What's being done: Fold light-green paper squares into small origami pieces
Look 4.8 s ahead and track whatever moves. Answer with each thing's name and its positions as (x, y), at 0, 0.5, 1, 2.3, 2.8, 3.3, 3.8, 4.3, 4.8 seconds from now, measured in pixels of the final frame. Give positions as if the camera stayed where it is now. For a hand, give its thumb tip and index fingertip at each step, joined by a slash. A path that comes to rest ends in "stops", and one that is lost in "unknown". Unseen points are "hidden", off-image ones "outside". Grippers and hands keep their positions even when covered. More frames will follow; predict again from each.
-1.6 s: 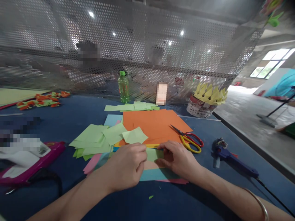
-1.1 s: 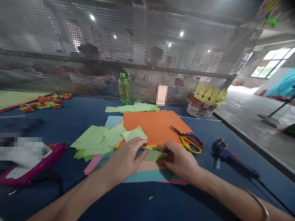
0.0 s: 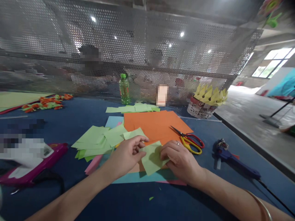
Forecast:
left hand: (145, 151)/(148, 142) (145, 155)/(150, 143) (145, 156)/(150, 144) (153, 165)/(152, 147) (150, 163)/(151, 148) (149, 163)/(152, 146) (148, 160)/(153, 146) (152, 155)/(152, 146) (152, 157)/(151, 147)
right hand: (173, 160)/(164, 161) (159, 168)/(155, 161) (155, 171)/(161, 168) (159, 163)/(161, 164) (163, 169)/(161, 162) (164, 176)/(160, 159) (161, 173)/(160, 160) (160, 168)/(160, 162) (161, 159)/(164, 153)

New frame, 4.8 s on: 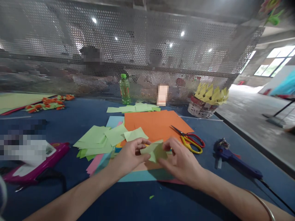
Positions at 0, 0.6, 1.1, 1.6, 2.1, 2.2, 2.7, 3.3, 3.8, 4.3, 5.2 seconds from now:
light-green paper square: (154, 152) (155, 153) (154, 159) (152, 162) (151, 164) (150, 164) (152, 163) (152, 160) (151, 158) (155, 164) (154, 151)
left hand: (153, 156)/(151, 146) (153, 150)/(151, 146) (150, 154)/(151, 143) (150, 152)/(153, 144) (152, 151)/(155, 144) (153, 151)/(156, 144) (151, 156)/(155, 143) (149, 159)/(155, 143) (151, 163)/(155, 144) (150, 158)/(155, 144) (155, 154)/(154, 146)
right hand: (162, 158)/(164, 152) (163, 154)/(162, 138) (167, 151)/(163, 138) (164, 161)/(158, 166) (157, 175)/(158, 175) (157, 175)/(155, 172) (158, 167)/(156, 170) (158, 164)/(158, 160) (160, 162)/(160, 159) (162, 152)/(160, 147) (163, 150)/(159, 146)

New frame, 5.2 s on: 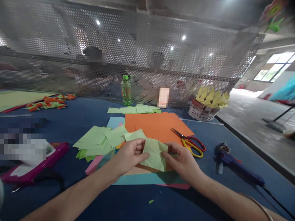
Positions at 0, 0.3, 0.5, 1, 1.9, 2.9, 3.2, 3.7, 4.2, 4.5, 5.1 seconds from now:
light-green paper square: (154, 154) (154, 158) (154, 159) (155, 158) (156, 165) (154, 155) (154, 152) (154, 151) (154, 147) (153, 147) (150, 152)
left hand: (155, 157)/(155, 148) (151, 153)/(154, 151) (149, 154)/(153, 151) (145, 154)/(152, 153) (157, 157)/(155, 163) (150, 147)/(145, 155) (149, 143)/(145, 151) (149, 144)/(146, 148) (153, 157)/(153, 150) (152, 153)/(151, 153) (152, 155)/(152, 154)
right hand: (163, 153)/(160, 149) (165, 154)/(160, 153) (167, 157)/(161, 153) (169, 157)/(159, 158) (160, 158)/(161, 164) (165, 150)/(163, 156) (166, 150)/(164, 154) (167, 150)/(165, 154) (167, 146)/(166, 152) (167, 148)/(165, 153) (163, 154)/(162, 159)

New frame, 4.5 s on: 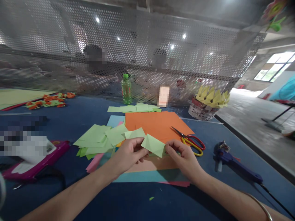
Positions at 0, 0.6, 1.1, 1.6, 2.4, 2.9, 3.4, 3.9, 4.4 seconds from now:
light-green paper square: (153, 145) (150, 150) (149, 153) (148, 158) (154, 156) (154, 152) stops
left hand: (152, 151)/(151, 151) (152, 153)/(152, 152) (152, 158)/(152, 158) (151, 164)/(156, 153) (151, 160)/(153, 160) (152, 154)/(153, 154) (150, 149)/(148, 153) stops
right hand: (167, 147)/(165, 152) (163, 152)/(162, 157) (160, 159)/(160, 164) (159, 160)/(162, 161) (162, 158)/(163, 157) (164, 152)/(165, 153) (165, 150)/(163, 147) (165, 150)/(163, 144) (165, 149)/(164, 144)

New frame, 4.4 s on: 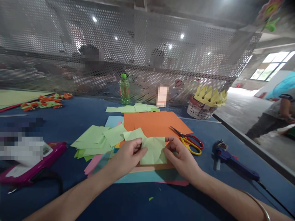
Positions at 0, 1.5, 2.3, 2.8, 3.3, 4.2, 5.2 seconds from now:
light-green paper square: (153, 150) (152, 151) (154, 152) (154, 153) (153, 152) (136, 131) (121, 133)
light-green paper square: (134, 134) (134, 134) (134, 134) (134, 134) (134, 134) (140, 134) (123, 137)
pile of light-green paper squares: (96, 140) (96, 140) (96, 140) (96, 140) (96, 140) (96, 140) (91, 136)
left hand: (150, 148)/(146, 153) (147, 146)/(144, 151) (154, 168)/(155, 159) (151, 158)/(151, 163) (152, 162)/(151, 162) (131, 142)/(138, 136) (119, 143)/(123, 134)
right hand: (164, 149)/(163, 144) (169, 153)/(159, 151) (162, 159)/(159, 163) (157, 160)/(157, 158) (160, 159)/(161, 161) (163, 155)/(159, 152) (163, 157)/(158, 155)

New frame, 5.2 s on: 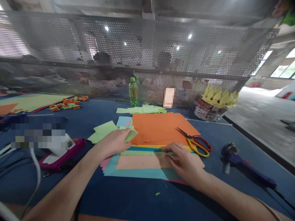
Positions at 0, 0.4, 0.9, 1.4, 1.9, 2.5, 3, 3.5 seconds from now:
light-green paper square: (130, 132) (126, 126) (118, 130) (114, 132) (110, 135) stops
left hand: (128, 141)/(131, 133) (124, 129)/(131, 126) (117, 136)/(120, 135) unknown
right hand: (170, 156)/(164, 154) (170, 157)/(164, 155) (170, 157)/(163, 155) (170, 156)/(163, 155) (171, 158)/(163, 156) (170, 152)/(166, 152) (171, 149)/(167, 149) (172, 148)/(168, 147)

